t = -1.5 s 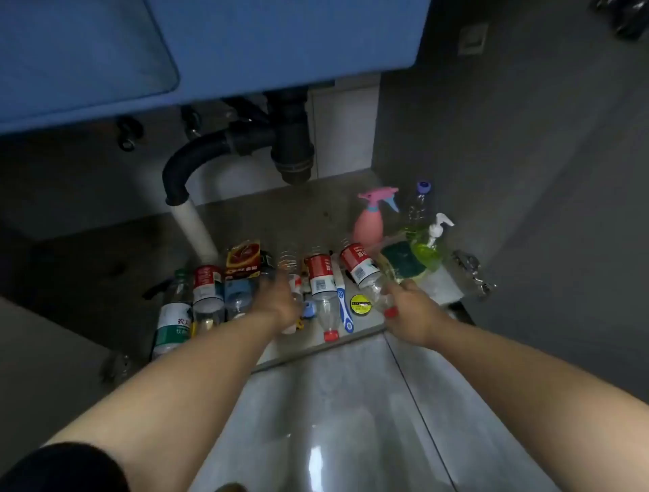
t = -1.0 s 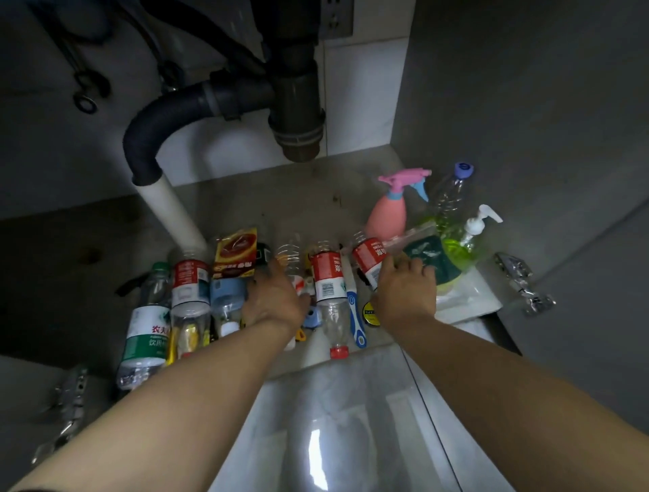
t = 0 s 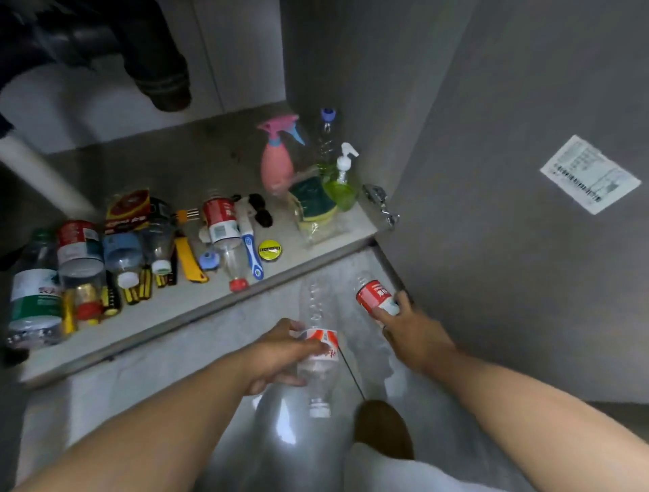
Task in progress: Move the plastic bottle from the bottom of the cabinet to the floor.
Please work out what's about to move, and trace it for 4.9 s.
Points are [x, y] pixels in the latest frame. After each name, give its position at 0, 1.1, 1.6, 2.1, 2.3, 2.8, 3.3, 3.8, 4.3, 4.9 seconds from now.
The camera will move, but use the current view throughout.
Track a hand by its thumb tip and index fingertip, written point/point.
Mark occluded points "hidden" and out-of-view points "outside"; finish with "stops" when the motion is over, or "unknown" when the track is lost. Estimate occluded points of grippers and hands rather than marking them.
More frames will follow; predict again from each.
clear bottle with red label and red cap: [379, 301] [382, 264] stops
clear bottle with white and orange label: [321, 343] [319, 328] [334, 317] [364, 287] [368, 287] [360, 270] stops
clear bottle with red label and red cap: [226, 238] [226, 238] [226, 238] [226, 238] [226, 238] [226, 238] [226, 238] [222, 235] [249, 275] [347, 301]
clear bottle with red label and red cap: [82, 266] [82, 266] [82, 266] [82, 266] [82, 266] [82, 266] [82, 266] [83, 254] [76, 239] [309, 345]
left hand: [331, 349]/[311, 329] [327, 328]/[308, 317] [323, 319]/[321, 313] [309, 328]/[310, 323] [309, 325]/[311, 321] [298, 328]/[302, 323] [150, 256]/[155, 245] [92, 258]/[51, 241] [102, 246]/[60, 237] [320, 351]/[305, 327]
right hand: [388, 332]/[374, 305] [355, 316]/[349, 302] [332, 340]/[346, 296] [380, 320]/[352, 281] [382, 317]/[357, 278] [360, 311]/[351, 290] [242, 264]/[244, 234] [210, 248]/[239, 228] [251, 298]/[259, 259] [349, 324]/[350, 291]

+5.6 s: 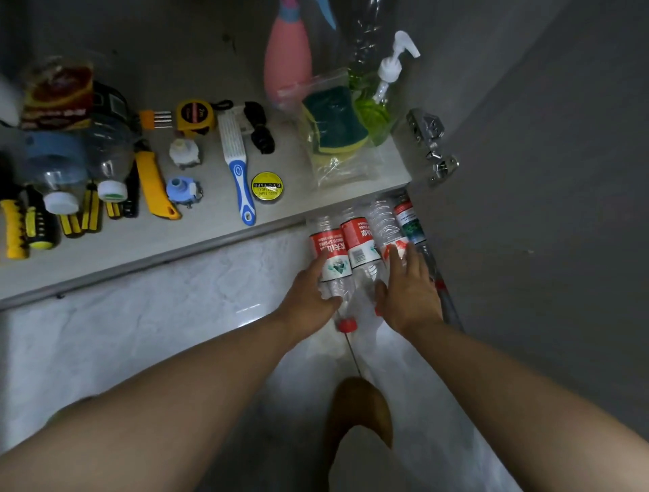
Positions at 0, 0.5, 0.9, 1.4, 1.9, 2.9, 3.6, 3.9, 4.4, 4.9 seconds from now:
clear bottle with red label and red cap: [337, 272] [339, 264] [340, 265] [252, 314] stops
green-capped bottle with green and white label: outside outside outside outside outside [123, 171] [117, 206] [160, 298] [252, 324] [266, 284]
clear bottle with light blue label: [55, 157] [55, 157] [55, 157] [55, 157] [55, 157] [50, 146] [6, 173] outside [207, 318] [238, 323]
left hand: [347, 297]/[333, 248] [350, 293]/[337, 251] [348, 289]/[342, 251] [140, 271]/[160, 257] outside [40, 143]/[18, 123] outside outside [222, 372]/[190, 318] [253, 348]/[221, 314]
right hand: [376, 277]/[397, 243] [366, 285]/[369, 246] [364, 283]/[367, 244] [285, 290]/[271, 278] [127, 253]/[94, 218] [174, 218]/[189, 154] [185, 243]/[195, 171] [239, 302]/[256, 229] [271, 340]/[303, 282] [299, 341]/[284, 283]

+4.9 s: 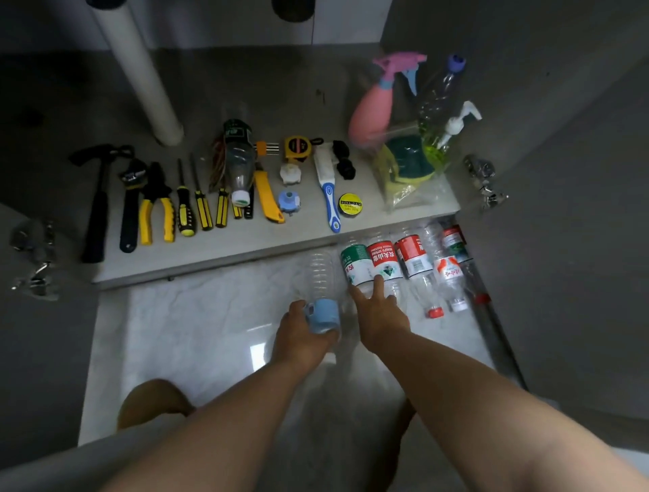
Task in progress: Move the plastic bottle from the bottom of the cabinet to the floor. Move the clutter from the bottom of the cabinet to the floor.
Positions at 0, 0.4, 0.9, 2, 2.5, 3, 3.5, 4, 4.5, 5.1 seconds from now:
clear bottle with light blue label: [323, 308] [328, 300] [326, 296] [335, 295] stops
white-capped bottle with dark green label: [238, 156] [238, 156] [238, 156] [238, 156] [238, 156] [238, 156] [236, 151] [235, 150] [283, 150] [319, 298]
red and yellow blister pack: [217, 162] [217, 162] [217, 162] [217, 162] [215, 150] [206, 114] [301, 148] [308, 151] [355, 191] [430, 268]
left hand: [341, 327]/[310, 300] [346, 313]/[317, 291] [342, 313]/[314, 287] [331, 303]/[336, 283] [235, 181]/[215, 157] [181, 138]/[190, 137] [239, 150]/[240, 145] [246, 155]/[211, 129] [293, 178]/[262, 144] [330, 326]/[309, 293]
right hand: [364, 333]/[354, 284] [345, 313]/[355, 276] [352, 332]/[354, 292] [351, 275]/[341, 275] [302, 200]/[292, 203] [294, 182]/[279, 178] [306, 153]/[304, 141] [313, 154]/[312, 141] [366, 175]/[355, 177] [426, 278]/[432, 261]

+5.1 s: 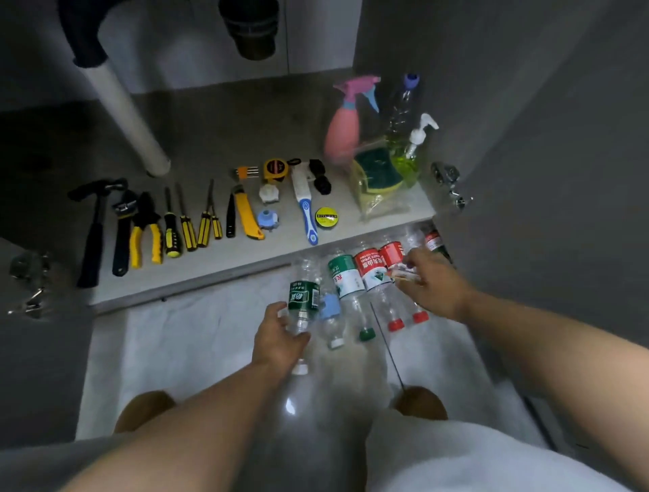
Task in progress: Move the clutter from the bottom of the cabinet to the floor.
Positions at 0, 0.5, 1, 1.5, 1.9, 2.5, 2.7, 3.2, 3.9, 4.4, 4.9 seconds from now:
white-capped bottle with dark green label: [302, 308] [297, 305] [298, 305] [287, 311] stops
red and yellow blister pack: [404, 272] [381, 256] stops
green soap pump bottle: [409, 158] [409, 158] [409, 158] [409, 158] [409, 158] [407, 156] [412, 157] [447, 218] [451, 341] [445, 332] [445, 332]
sponges in a clear zip bag: [378, 178] [378, 178] [378, 178] [378, 178] [378, 178] [378, 178] [378, 178] [378, 178] [378, 178] [378, 178] [365, 183]
left hand: [310, 334]/[290, 304] [310, 321]/[290, 297] [307, 318]/[290, 290] [309, 270]/[308, 254] [282, 231]/[287, 228] [300, 207]/[309, 207] [310, 210]/[319, 210] [347, 219]/[357, 218] [368, 247]/[373, 243] [343, 220]/[352, 221] [311, 214]/[320, 214]
right hand: [397, 281]/[404, 265] [366, 291]/[381, 257] [385, 295]/[390, 262] [386, 284]/[378, 253] [391, 236]/[384, 210] [422, 133]/[423, 119] [426, 135]/[433, 125] [466, 166]/[469, 160] [480, 331]/[477, 323] [431, 261]/[432, 252] [358, 190]/[380, 194]

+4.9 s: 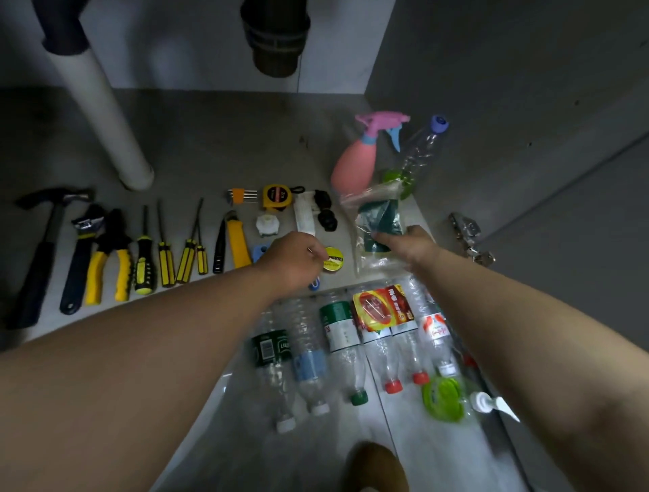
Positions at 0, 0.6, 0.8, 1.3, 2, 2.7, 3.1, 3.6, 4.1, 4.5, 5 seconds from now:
sponges in a clear zip bag: [377, 226] [336, 316] [300, 359] [209, 380] [199, 367] [230, 365] stops
blue-capped bottle of green liquid: [417, 157] [417, 157] [417, 157] [417, 157] [417, 157] [417, 157] [417, 157] [416, 175] [464, 358] [441, 426] [430, 406]
left hand: [318, 259]/[328, 261] [361, 290]/[338, 270] [319, 336]/[317, 329] [209, 358]/[204, 372] [193, 347]/[186, 362] [220, 349]/[207, 376] [306, 254]/[299, 269] [307, 248]/[301, 261] [394, 327]/[389, 332] [424, 393]/[419, 395] [394, 338]/[393, 342]
right hand: [371, 234]/[391, 240] [331, 338]/[319, 316] [286, 380]/[282, 358] [227, 384]/[228, 373] [264, 373]/[252, 364] [328, 329]/[315, 326] [424, 188]/[433, 152] [441, 160]/[443, 144] [500, 364]/[508, 345] [479, 453]/[460, 431] [466, 424]/[456, 389]

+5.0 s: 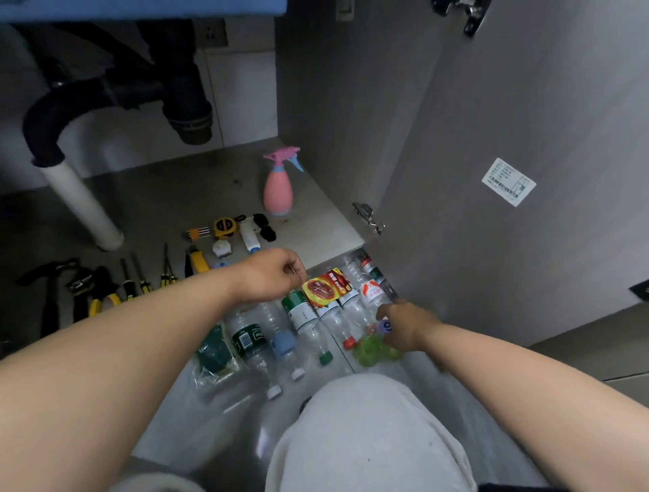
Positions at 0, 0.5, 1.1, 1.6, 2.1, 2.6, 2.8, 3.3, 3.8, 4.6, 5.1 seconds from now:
pink spray bottle: [278, 187] [278, 187] [291, 207] [330, 248] [414, 320] [419, 382] [416, 379] [416, 371] [410, 368] stops
round yellow tape roll: [276, 259] [276, 259] [276, 259] [276, 259] [276, 259] [276, 259] [276, 259] [276, 259] [276, 259] [251, 269] [188, 329]
left hand: [303, 278]/[304, 281] [226, 252]/[229, 259] [254, 247]/[257, 237] [336, 278]/[325, 233] [410, 363]/[427, 307] [399, 331]/[401, 319] [385, 320]/[390, 312] [351, 299]/[356, 298] [228, 308]/[230, 304] [241, 272]/[242, 264] [183, 325]/[190, 314]
right hand: [383, 333]/[377, 316] [291, 194]/[281, 159] [289, 180]/[295, 179] [366, 186]/[365, 185] [480, 308]/[471, 295] [437, 375]/[440, 372] [432, 367]/[431, 371] [430, 367]/[453, 350] [327, 297]/[326, 278] [246, 281]/[241, 253] [263, 250]/[260, 240]

